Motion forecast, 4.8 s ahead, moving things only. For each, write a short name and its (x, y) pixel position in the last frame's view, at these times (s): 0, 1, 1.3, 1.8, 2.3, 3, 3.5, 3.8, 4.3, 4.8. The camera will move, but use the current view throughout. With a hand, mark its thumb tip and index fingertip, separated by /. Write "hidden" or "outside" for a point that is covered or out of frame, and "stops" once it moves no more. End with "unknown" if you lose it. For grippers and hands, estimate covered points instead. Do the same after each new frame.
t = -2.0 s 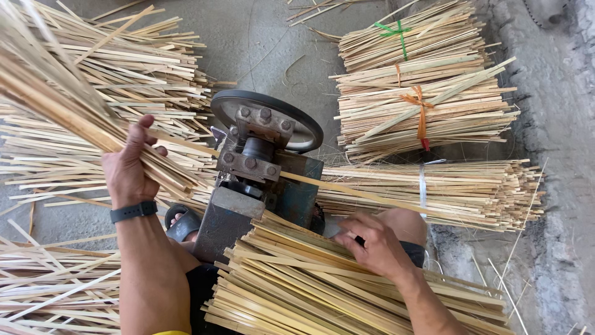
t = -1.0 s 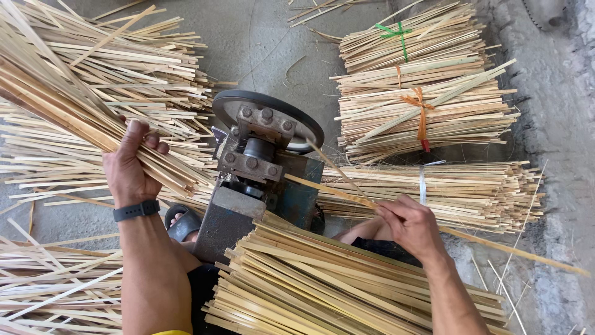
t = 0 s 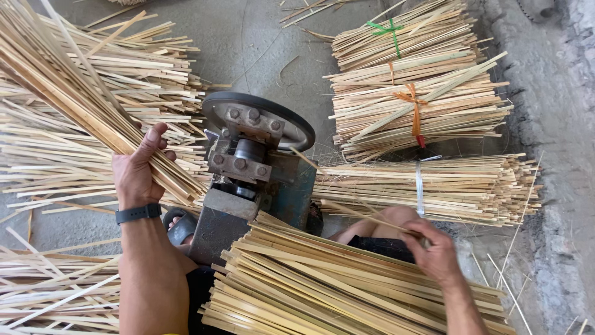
bunch of bamboo strips: (88, 104) (89, 108) (63, 122) (75, 114) (58, 122) (80, 106) (75, 141) outside outside hidden
thin bamboo strip: hidden (412, 214) (413, 221) (205, 152) hidden hidden hidden hidden hidden hidden
thin bamboo strip: hidden hidden hidden hidden (421, 221) (256, 170) hidden hidden hidden hidden
left hand: (152, 131)/(141, 125) (149, 127)/(151, 124) (104, 128)/(116, 133) (142, 126)/(146, 121) (102, 126)/(113, 134) (152, 131)/(148, 124) (126, 145)/(129, 143) outside outside (102, 265)/(51, 279)
right hand: (398, 237)/(397, 231) (391, 216)/(391, 200) (354, 209)/(353, 195) (359, 253)/(357, 248) (367, 219)/(363, 213) (338, 235)/(335, 226) (339, 248)/(336, 243) (345, 242)/(343, 236) (355, 245)/(354, 230) (369, 247)/(370, 243)

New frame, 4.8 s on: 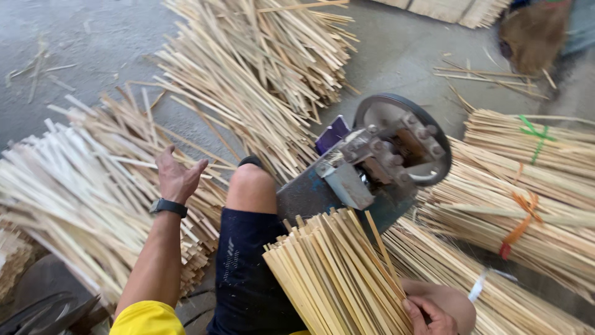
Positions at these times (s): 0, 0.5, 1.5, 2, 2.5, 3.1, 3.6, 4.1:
bunch of bamboo strips: hidden hidden hidden hidden (323, 78) (328, 78) (319, 68) (336, 77)
thin bamboo strip: hidden (463, 302) (327, 80) hidden hidden hidden hidden hidden
thin bamboo strip: hidden hidden (481, 318) (402, 192) hidden hidden hidden hidden
thin bamboo strip: hidden hidden hidden hidden (491, 324) (385, 172) hidden hidden
thin bamboo strip: hidden hidden hidden hidden hidden hidden (511, 318) (390, 163)
left hand: (207, 160)/(170, 145) (332, 97)/(309, 74) (348, 97)/(355, 99) (341, 88)/(338, 95) (335, 86)/(343, 93) (348, 93)/(345, 106) (329, 79)/(336, 92) (350, 86)/(353, 101)
right hand: (408, 303)/(410, 300) (442, 292)/(444, 286) (456, 288)/(450, 283) (418, 266)/(416, 263) (462, 291)/(459, 286) (400, 287)/(399, 284) (447, 261)/(448, 255) (397, 285)/(396, 281)

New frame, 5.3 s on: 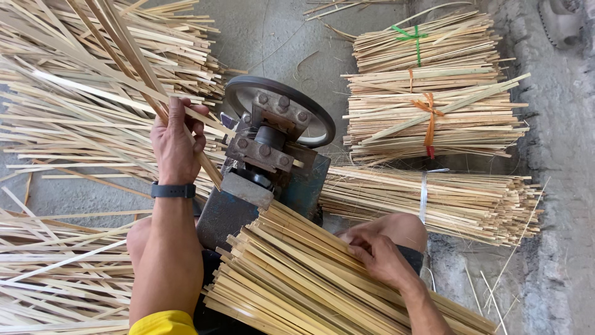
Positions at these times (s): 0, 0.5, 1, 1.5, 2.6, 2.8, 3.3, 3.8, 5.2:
bunch of bamboo strips: (149, 88) (116, 92) (101, 91) (146, 95) (139, 95) (136, 93) (130, 87) (119, 96) (135, 91)
thin bamboo strip: hidden (386, 260) (399, 223) (201, 126) hidden hidden hidden hidden hidden
thin bamboo strip: hidden hidden hidden hidden hidden hidden (392, 256) (379, 204) hidden
left hand: (171, 99)/(188, 105) (142, 101)/(158, 112) (124, 100)/(146, 105) (170, 97)/(185, 110) (171, 100)/(173, 107) (169, 101)/(172, 108) (155, 99)/(169, 105) (156, 104)/(163, 111) (172, 101)/(183, 112)
right hand: (353, 253)/(347, 240) (358, 251)/(353, 243) (346, 204)/(343, 197) (348, 248)/(345, 243) (363, 217)/(366, 199) (362, 213)/(365, 195) (364, 245)/(359, 239) (350, 211)/(348, 199) (346, 231)/(346, 222)

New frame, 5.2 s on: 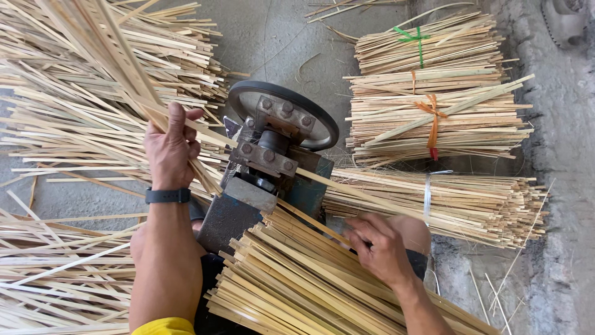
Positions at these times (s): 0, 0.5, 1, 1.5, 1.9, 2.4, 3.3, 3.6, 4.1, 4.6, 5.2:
bunch of bamboo strips: (135, 93) (130, 91) (117, 90) (116, 89) (103, 91) (140, 91) (111, 100) (110, 97) (102, 100) (140, 93) (95, 104)
thin bamboo strip: hidden (435, 235) (298, 171) hidden hidden hidden hidden hidden hidden hidden hidden
thin bamboo strip: hidden hidden hidden (425, 236) (327, 185) hidden hidden hidden hidden hidden hidden
thin bamboo strip: hidden hidden hidden hidden hidden hidden hidden (384, 247) (405, 222) (218, 137) hidden
left hand: (172, 103)/(183, 114) (160, 102)/(172, 109) (156, 104)/(165, 112) (152, 101)/(162, 108) (140, 102)/(150, 114) (178, 106)/(180, 109) (143, 103)/(145, 106) (143, 102)/(146, 110) (134, 102)/(138, 110) (176, 103)/(180, 108) (122, 107)/(131, 118)
right hand: (346, 232)/(346, 223) (389, 221)/(389, 212) (347, 246)/(346, 233) (386, 223)/(384, 215) (350, 223)/(355, 205) (362, 249)/(357, 243) (357, 246)/(357, 232) (361, 244)/(357, 237) (362, 209)/(356, 201) (372, 251)/(369, 249) (358, 218)/(359, 202)

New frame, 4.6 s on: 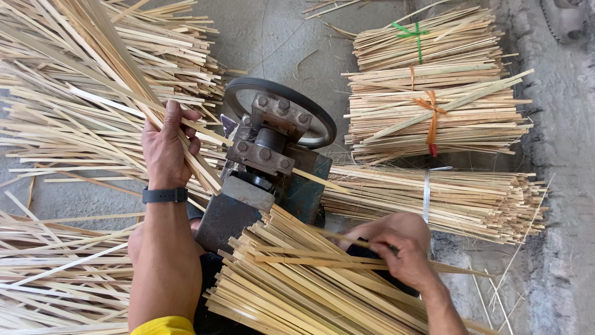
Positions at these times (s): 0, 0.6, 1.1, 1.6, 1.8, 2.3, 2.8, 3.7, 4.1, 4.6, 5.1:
bunch of bamboo strips: (135, 93) (89, 105) (134, 92) (82, 103) (88, 95) (117, 94) (88, 93) (97, 98) (117, 94) (135, 91) (92, 100)
thin bamboo strip: hidden hidden (395, 257) (402, 216) (295, 168) hidden hidden hidden hidden hidden hidden
thin bamboo strip: hidden hidden hidden hidden hidden (412, 237) (355, 194) hidden hidden hidden hidden
thin bamboo strip: hidden hidden hidden hidden hidden hidden hidden (399, 242) (406, 221) (217, 127) hidden
left hand: (171, 102)/(175, 108) (116, 108)/(127, 118) (172, 104)/(173, 108) (115, 108)/(121, 114) (122, 106)/(130, 114) (157, 102)/(159, 105) (130, 104)/(135, 113) (130, 102)/(138, 113) (171, 105)/(161, 105) (181, 101)/(181, 103) (126, 102)/(141, 114)
right hand: (371, 249)/(368, 247) (356, 216)/(357, 200) (374, 251)/(370, 250) (362, 215)/(363, 200) (355, 239)/(356, 226) (396, 239)/(394, 234) (354, 219)/(358, 202) (377, 242)/(377, 237) (353, 207)/(352, 199) (363, 250)/(359, 245) (360, 210)/(361, 197)

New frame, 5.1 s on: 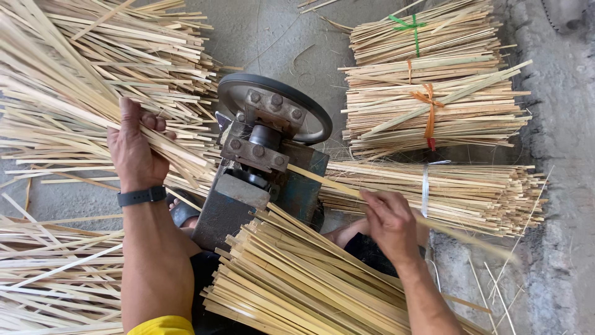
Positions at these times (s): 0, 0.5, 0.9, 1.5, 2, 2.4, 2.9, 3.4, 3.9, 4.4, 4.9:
bunch of bamboo strips: (88, 98) (128, 86) (102, 92) (120, 88) (91, 97) (110, 92) (123, 88) (98, 94) (124, 88) (96, 95) (120, 87)
dark bamboo strip: hidden (376, 256) (433, 227) (110, 88) (72, 86) hidden hidden hidden hidden hidden hidden
thin bamboo strip: hidden hidden hidden hidden (433, 234) (290, 167) hidden hidden hidden hidden hidden
thin bamboo strip: hidden hidden hidden hidden hidden hidden (419, 233) (291, 168) hidden hidden hidden
thin bamboo strip: hidden hidden hidden hidden hidden hidden hidden hidden (424, 247) (296, 165) hidden
left hand: (123, 99)/(138, 111) (174, 100)/(170, 100) (139, 98)/(148, 103) (171, 103)/(168, 102) (122, 101)/(139, 108) (166, 106)/(160, 105) (166, 102)/(167, 106) (144, 103)/(143, 105) (163, 100)/(167, 104) (139, 107)/(140, 109) (163, 103)/(164, 105)
right hand: (360, 207)/(361, 194) (357, 254)/(352, 251) (385, 206)/(383, 203) (359, 267)/(358, 262) (389, 221)/(386, 215) (347, 237)/(346, 232) (388, 224)/(386, 217) (347, 229)/(345, 223) (380, 227)/(375, 222) (341, 226)/(343, 212) (375, 231)/(370, 228)

